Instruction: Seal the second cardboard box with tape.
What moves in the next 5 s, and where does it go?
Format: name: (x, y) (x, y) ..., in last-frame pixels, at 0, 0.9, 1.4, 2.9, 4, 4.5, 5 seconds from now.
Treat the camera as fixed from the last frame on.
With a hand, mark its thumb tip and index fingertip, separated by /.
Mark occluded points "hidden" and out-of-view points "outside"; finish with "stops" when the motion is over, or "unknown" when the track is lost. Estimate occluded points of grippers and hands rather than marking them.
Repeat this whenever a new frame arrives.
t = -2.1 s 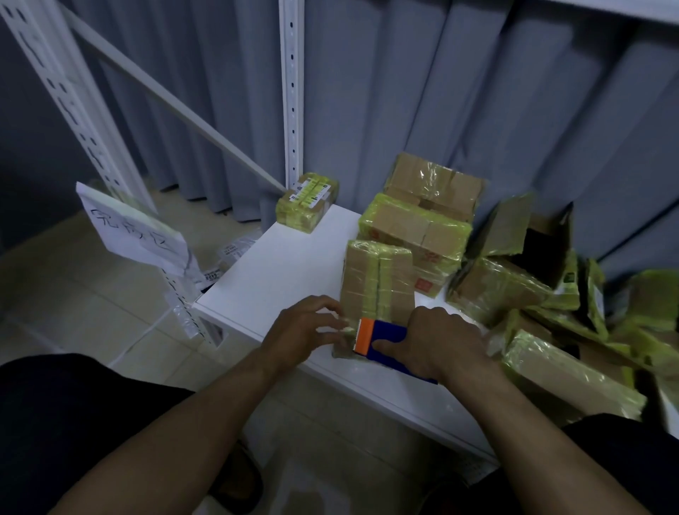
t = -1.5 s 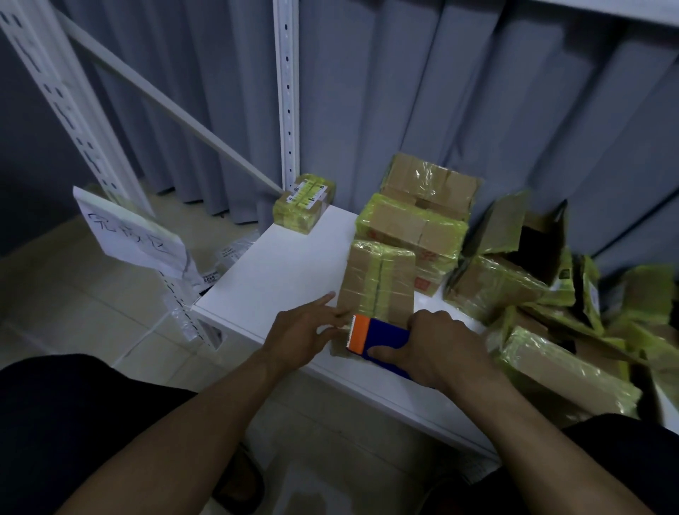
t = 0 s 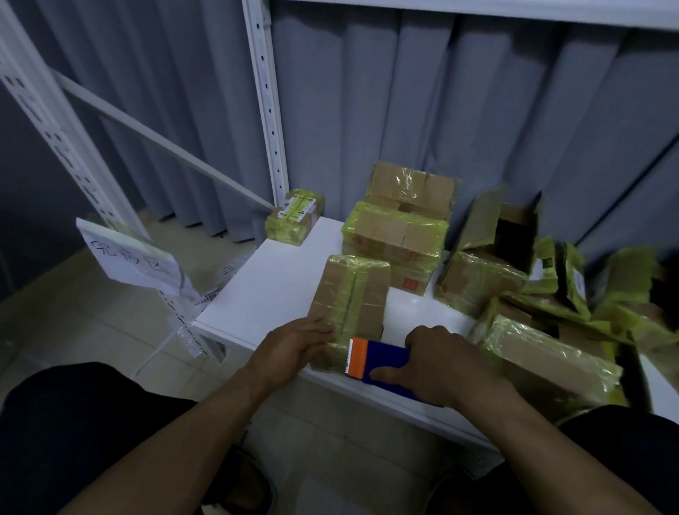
blue and orange tape dispenser: (386, 366) (401, 367) (396, 369) (402, 382) (387, 382) (404, 377) (419, 363)
narrow taped cardboard box with white label: (350, 308) (342, 308) (333, 308) (333, 312) (334, 309) (324, 311) (322, 312)
left hand: (323, 351)/(333, 337) (341, 360)/(356, 339) (321, 348)/(336, 337) (330, 356)/(339, 345) (357, 371)/(340, 352) (327, 358)/(324, 336) (283, 332)/(287, 295)
right hand: (368, 371)/(412, 362) (380, 370)/(429, 370) (379, 371)/(420, 368) (385, 377)/(427, 387) (372, 379)/(408, 381) (384, 365)/(426, 386) (404, 346)/(443, 375)

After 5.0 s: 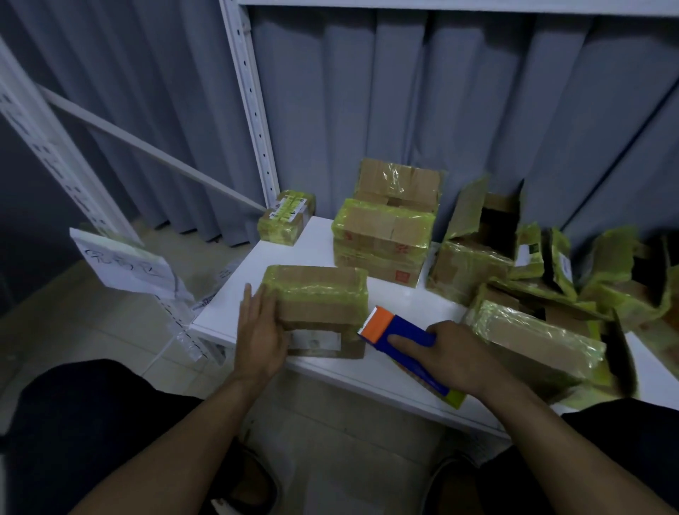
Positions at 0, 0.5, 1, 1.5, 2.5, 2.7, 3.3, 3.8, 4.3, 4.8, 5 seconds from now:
blue and orange tape dispenser: (407, 348) (424, 344) (401, 350) (385, 362) (375, 362) (365, 355) (347, 338) (345, 336) (349, 334) (356, 339) (359, 339)
narrow taped cardboard box with white label: (315, 308) (322, 305) (344, 299) stops
left hand: (276, 328)/(279, 292) (375, 350)/(359, 328) (316, 339)/(332, 312) (332, 336)/(338, 331) (285, 323)/(287, 322) (281, 324)/(284, 324) (279, 320)/(281, 319) (303, 330)/(305, 328) (312, 344)/(313, 325) (307, 339)/(305, 317) (317, 334)/(320, 306)
right hand: (392, 333)/(431, 359) (411, 331)/(447, 359) (390, 345)/(423, 362) (381, 359)/(399, 370) (366, 359)/(397, 371) (355, 355)/(391, 364) (325, 341)/(361, 329) (324, 339)/(364, 322) (329, 341)/(369, 327) (335, 342)/(372, 333) (339, 344)/(374, 329)

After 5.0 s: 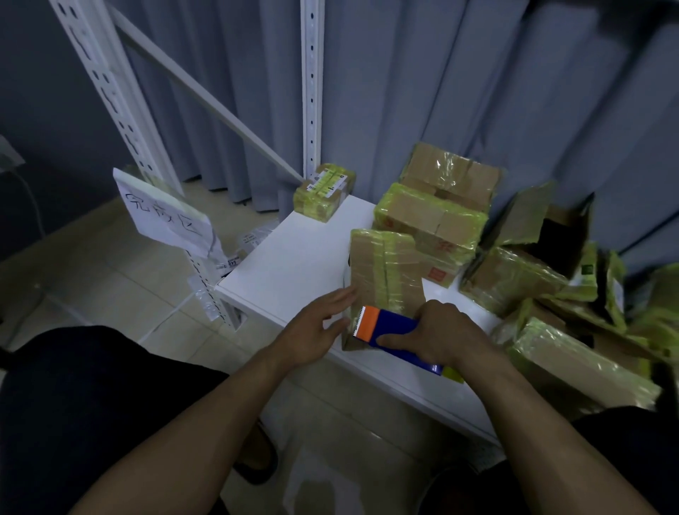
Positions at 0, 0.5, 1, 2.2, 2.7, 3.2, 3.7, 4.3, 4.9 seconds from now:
blue and orange tape dispenser: (397, 336) (400, 336) (427, 337) (407, 359) (417, 354) (415, 357) (434, 365) (424, 363) (459, 374)
narrow taped cardboard box with white label: (384, 284) (385, 284) (382, 287) (377, 296) (377, 300) (377, 299) (374, 300) (370, 295) (364, 289)
left hand: (349, 321)/(356, 292) (354, 327)/(362, 302) (349, 330)/(361, 306) (349, 331)/(360, 316) (348, 334)/(359, 313) (349, 343)/(361, 328) (339, 338)/(350, 325) (355, 340)/(370, 329) (349, 324)/(361, 318)
right hand: (376, 337)/(413, 328) (383, 337)/(416, 331) (406, 342)/(444, 335) (385, 363)/(424, 348) (396, 362)/(438, 347) (392, 364)/(437, 361) (416, 366)/(460, 365) (401, 366)/(447, 364) (444, 375)/(480, 379)

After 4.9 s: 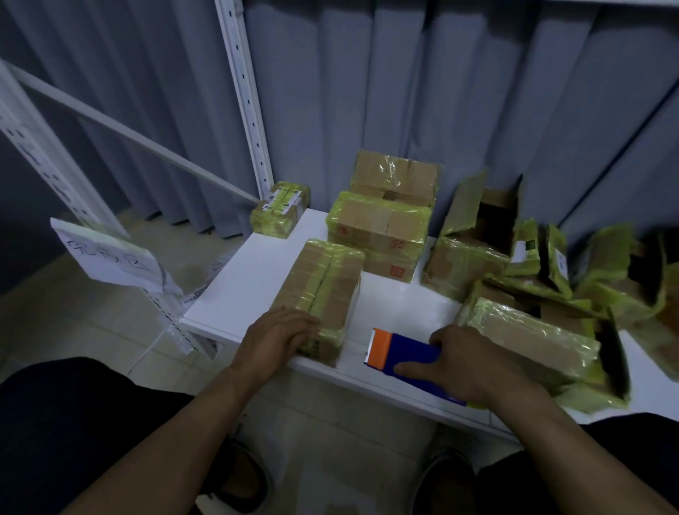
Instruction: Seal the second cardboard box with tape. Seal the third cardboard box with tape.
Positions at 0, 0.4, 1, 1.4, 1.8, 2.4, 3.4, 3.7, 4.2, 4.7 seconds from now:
blue and orange tape dispenser: (411, 362) (401, 358) (372, 355) (373, 353) (385, 346) (329, 295) (406, 242) (426, 226) (440, 222) (408, 279)
narrow taped cardboard box with white label: (318, 297) (318, 297) (316, 295) (316, 297) (307, 289) (244, 264) (246, 234) stops
wide cardboard box with red print: (381, 226) (381, 226) (381, 226) (381, 226) (381, 226) (381, 226) (380, 221) (384, 222) (368, 237) (354, 307)
left hand: (308, 333)/(318, 326) (318, 350)/(329, 333) (328, 345)/(329, 330) (337, 349)/(330, 328) (327, 339)/(311, 305) (254, 286)/(243, 269) (341, 248)/(345, 229) (366, 232)/(374, 184) (358, 260)/(359, 219) (349, 351)/(346, 285)
right hand: (395, 366)/(431, 364) (382, 364)/(420, 357) (353, 354)/(392, 350) (357, 349)/(392, 353) (365, 339)/(408, 349) (315, 285)/(344, 303) (395, 220)/(411, 252) (420, 206)/(431, 232) (432, 201)/(449, 236) (393, 244)/(408, 278)

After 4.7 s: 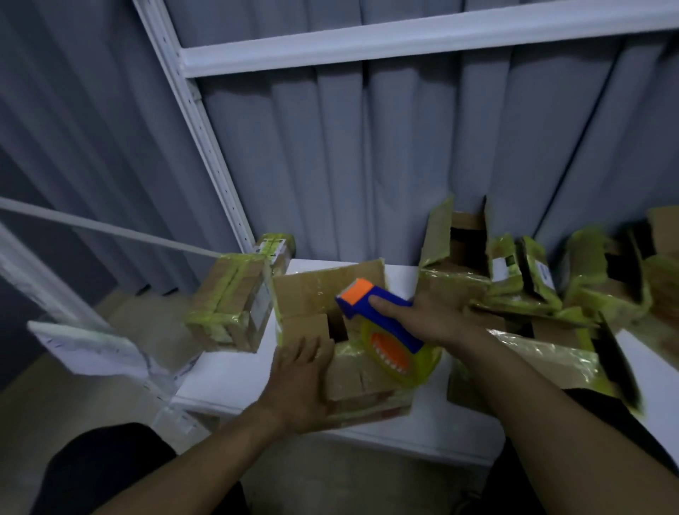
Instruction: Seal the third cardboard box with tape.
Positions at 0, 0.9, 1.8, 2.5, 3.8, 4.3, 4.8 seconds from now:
blue and orange tape dispenser: (388, 324) (380, 339) (345, 318) (328, 315) (323, 317) (322, 316) (323, 309)
wide cardboard box with red print: (342, 361) (341, 379) (347, 373) (344, 366) stops
left hand: (344, 409)/(332, 337) (277, 325)/(288, 321) (307, 371)/(292, 337) (280, 341)/(282, 331) (273, 319)/(281, 318) (275, 319)/(281, 319) (241, 320)/(237, 318)
right hand: (365, 294)/(391, 321) (364, 319)/(394, 343) (327, 300)/(356, 321) (309, 304)/(350, 312) (307, 304)/(335, 318) (307, 304)/(340, 317) (301, 298)/(347, 305)

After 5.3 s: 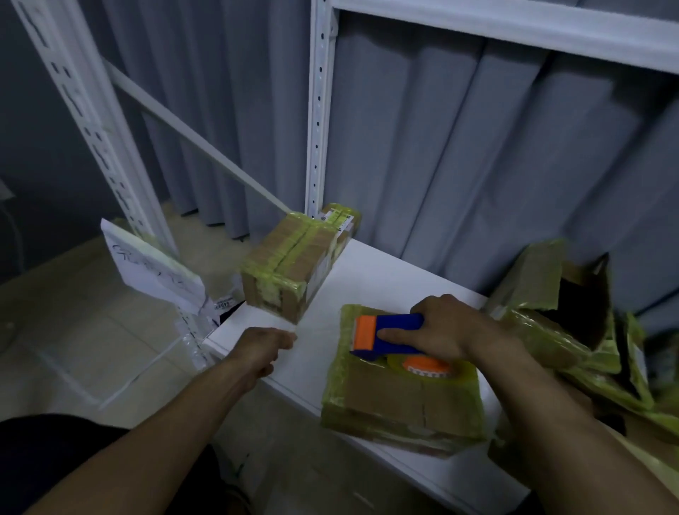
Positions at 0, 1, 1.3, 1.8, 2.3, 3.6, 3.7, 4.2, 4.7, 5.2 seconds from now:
blue and orange tape dispenser: (403, 342) (387, 345) (391, 348) (400, 343) (405, 343) (397, 348) (397, 347) (429, 355) (420, 358) (408, 356)
wide cardboard box with red print: (404, 385) (404, 385) (404, 385) (404, 387) (406, 387) (372, 380) (373, 379) (370, 379) (362, 373) (350, 370)
left hand: (294, 338)/(294, 338) (333, 370)/(325, 365) (330, 346)/(349, 370) (372, 388)/(355, 311) (368, 384)/(361, 320) (348, 361)/(345, 322) (347, 358)/(345, 323) (345, 354)/(343, 323) (329, 348)/(323, 321) (336, 351)/(345, 322)
right hand: (378, 328)/(414, 339) (356, 345)/(400, 334) (365, 338)/(399, 335) (393, 322)/(415, 343) (399, 319)/(415, 339) (386, 321)/(408, 351) (391, 320)/(405, 344) (423, 326)/(440, 353) (401, 329)/(431, 353) (393, 324)/(418, 351)

